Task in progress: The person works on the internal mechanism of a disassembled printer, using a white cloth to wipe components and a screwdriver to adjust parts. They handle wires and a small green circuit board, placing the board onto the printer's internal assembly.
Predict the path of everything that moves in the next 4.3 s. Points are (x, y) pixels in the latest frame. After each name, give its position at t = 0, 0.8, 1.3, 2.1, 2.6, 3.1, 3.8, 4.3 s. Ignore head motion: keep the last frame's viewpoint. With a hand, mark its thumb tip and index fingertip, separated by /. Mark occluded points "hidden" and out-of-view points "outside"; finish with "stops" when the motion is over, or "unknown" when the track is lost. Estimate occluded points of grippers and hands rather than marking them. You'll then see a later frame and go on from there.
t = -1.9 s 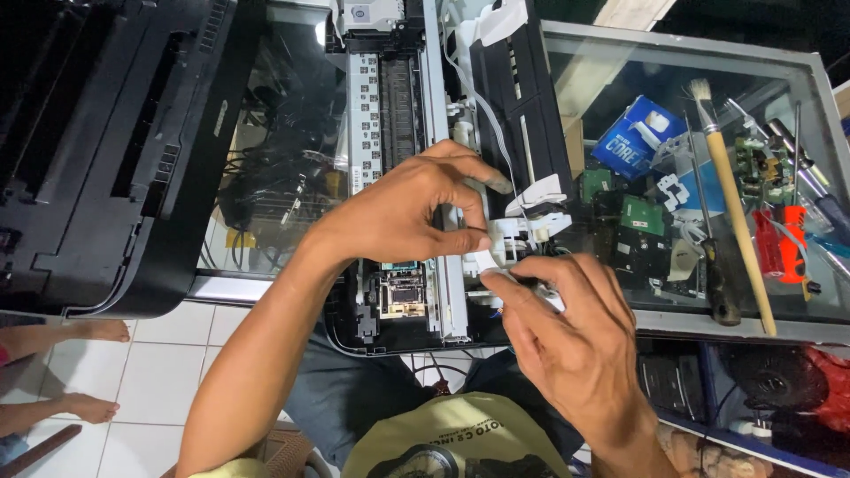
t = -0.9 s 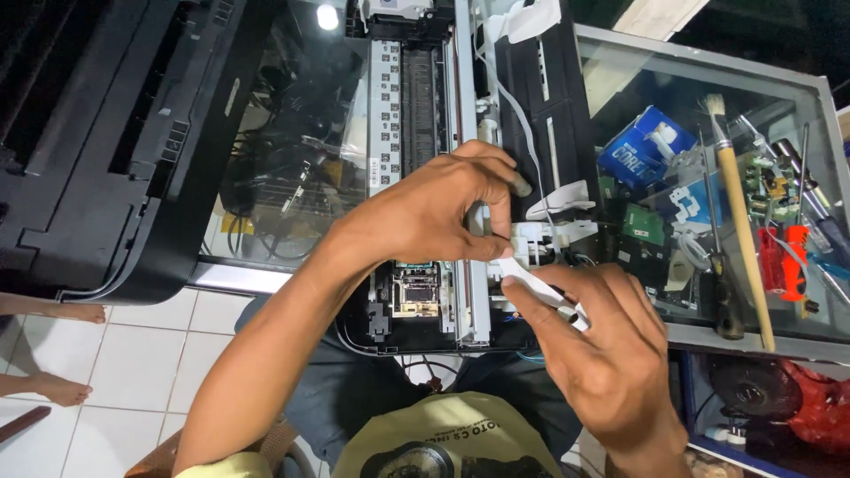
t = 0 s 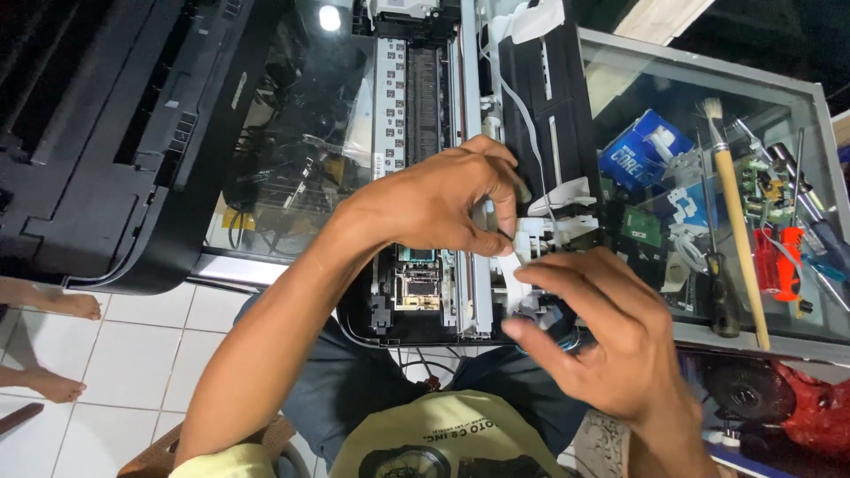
white flat ribbon cable: (517, 288) (524, 277) (519, 284) (536, 276) (512, 269) (521, 280) (513, 292) (521, 293)
left hand: (502, 259)/(505, 245) (502, 254)/(505, 242) (501, 253)/(506, 244) (507, 252)/(507, 240) (498, 257)/(502, 243) (500, 219)/(504, 234) (498, 255)/(509, 251) (505, 255)/(506, 250)
right hand: (507, 320)/(521, 277) (526, 286)/(517, 259) (533, 288)/(524, 264) (535, 282)/(532, 250) (524, 289)/(509, 265) (525, 286)/(518, 266) (504, 325)/(519, 263) (529, 307)/(516, 269)

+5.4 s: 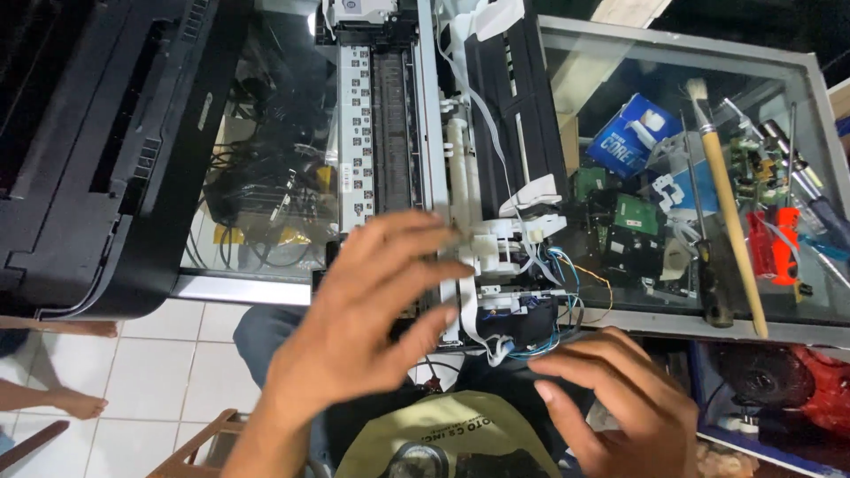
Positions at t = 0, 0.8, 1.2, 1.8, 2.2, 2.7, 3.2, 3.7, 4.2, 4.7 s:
left hand: (459, 314)/(472, 275) (491, 372)/(490, 342) (502, 417)/(523, 405) (506, 342)/(493, 274) (510, 342)/(495, 267) (495, 317)/(478, 262) (492, 316)/(468, 269) (551, 385)/(560, 351) (796, 276)/(786, 251) (719, 247)/(711, 234)
right hand: (539, 370)/(532, 366) (552, 384)/(540, 379) (553, 388)/(540, 385) (568, 403)/(549, 398) (640, 324)/(628, 315) (566, 270)/(564, 256) (599, 291)/(586, 280) (662, 297)/(650, 289) (640, 362)/(644, 349) (831, 279)/(824, 266)

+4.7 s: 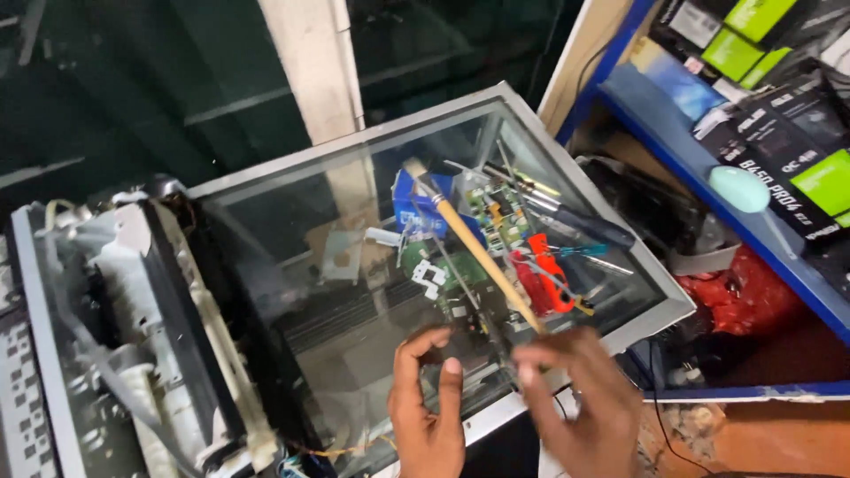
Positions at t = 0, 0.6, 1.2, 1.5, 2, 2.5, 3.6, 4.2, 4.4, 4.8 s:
small green circuit boards linked by grey cable: (547, 270) (525, 251) (505, 233) (528, 235) (485, 319) (432, 382) outside outside outside outside
left hand: (447, 357)/(448, 333) (502, 310)/(494, 276) (492, 296)/(487, 262) (492, 294)/(482, 261) (466, 333)/(466, 289) (392, 432)/(432, 365) outside outside outside outside
right hand: (524, 368)/(515, 354) (501, 238)/(513, 234) (500, 232)/(511, 230) (514, 227)/(527, 226) (501, 363)/(506, 355) (440, 427)/(443, 406) outside outside outside outside

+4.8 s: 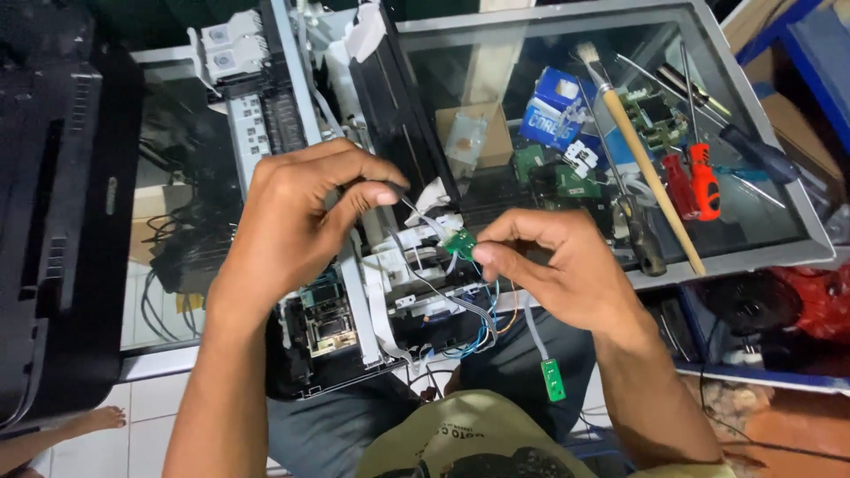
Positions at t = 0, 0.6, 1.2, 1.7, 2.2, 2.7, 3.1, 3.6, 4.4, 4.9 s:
small green circuit boards linked by grey cable: (461, 246) (559, 132) (569, 122) (561, 147) (550, 160) (536, 196) (367, 257) (395, 261) (355, 78) outside
left hand: (398, 192)/(405, 184) (354, 211)/(346, 146) (413, 333)/(398, 279) (392, 297)/(358, 243) (353, 268)/(355, 239) (316, 255)/(325, 240) (342, 249)/(361, 233) (373, 247)/(389, 238) (411, 353)/(345, 320) (382, 358)/(350, 317)
right hand: (478, 252)/(477, 266) (549, 168)/(547, 187) (541, 154)/(534, 161) (537, 168)/(530, 166) (530, 179)/(527, 187) (556, 213)/(553, 206) (495, 322)/(525, 255) (455, 313)/(449, 281) outside (342, 30)/(367, 18)

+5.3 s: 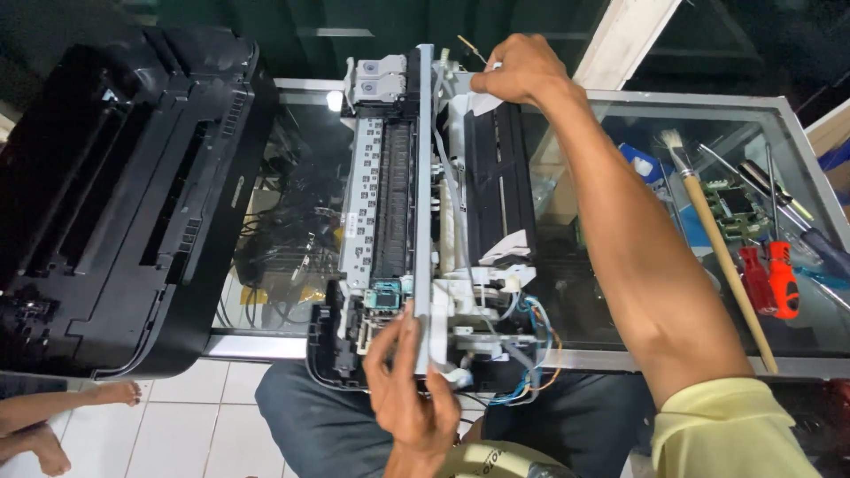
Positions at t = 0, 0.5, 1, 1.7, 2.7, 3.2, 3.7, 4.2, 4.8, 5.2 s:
printer internal mechanism: (434, 216) (422, 206) (444, 218) (429, 209) (429, 220) (454, 240) (465, 236) (481, 240) (465, 240) (465, 236)
small green circuit boards linked by grey cable: (473, 50) (510, 63) (574, 95) (565, 102) (477, 180) (481, 268) (487, 287) (528, 346) (562, 302) (549, 293)
left hand: (431, 363)/(411, 327) (348, 324)/(338, 286) (316, 284)/(314, 253) (274, 262)/(273, 216) (433, 163)/(438, 150) (470, 194)/(483, 182) (474, 199)/(492, 187) (462, 221)/(480, 221) (472, 196)/(484, 192) (491, 264)/(494, 227)
right hand: (471, 83)/(487, 80) (512, 89)/(540, 102) (570, 114)/(581, 133) (606, 107)/(598, 116) (505, 225)/(505, 215) (521, 288)/(520, 280) (523, 322)/(529, 287) (559, 394)/(561, 369) (539, 371)/(528, 355) (500, 353)/(494, 337)

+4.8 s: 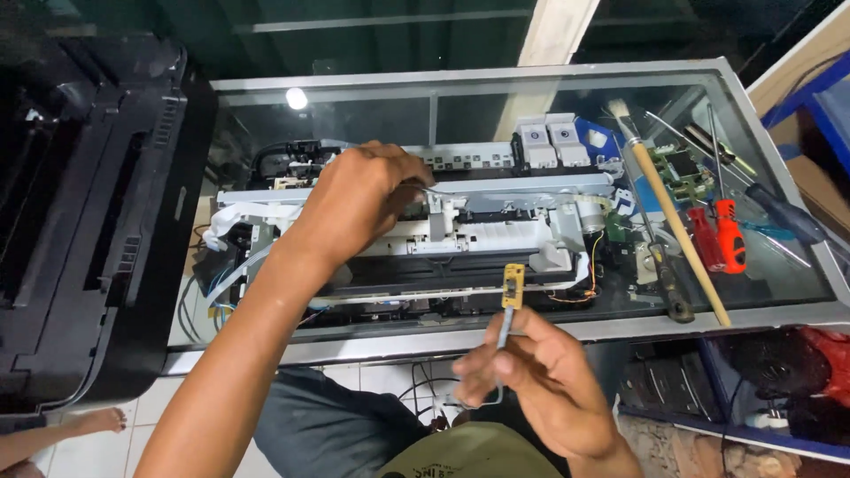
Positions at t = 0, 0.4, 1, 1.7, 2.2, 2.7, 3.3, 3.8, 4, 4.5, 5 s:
small green circuit boards linked by grey cable: (513, 285) (499, 279) (478, 331) (415, 280) (421, 268) (431, 267) (443, 235) (428, 214) (428, 215) (426, 208) (427, 208)
left hand: (419, 188)/(431, 182) (431, 257)/(431, 219) (459, 338)/(458, 342) (391, 293)/(391, 318) (404, 273)/(381, 308) (406, 299)/(402, 295) (369, 252)/(366, 253) (348, 239)/(352, 239) (346, 235)/(357, 227) (347, 230)/(359, 209) (363, 233)/(373, 217)
right hand: (495, 357)/(485, 342) (454, 343)/(451, 328) (433, 368)/(417, 346) (495, 297)/(493, 285) (438, 284)/(444, 253) (439, 272)/(445, 252) (466, 246)/(460, 232) (451, 218)/(447, 211) (451, 217)/(446, 212) (449, 214)/(445, 210) (445, 210)/(447, 211)

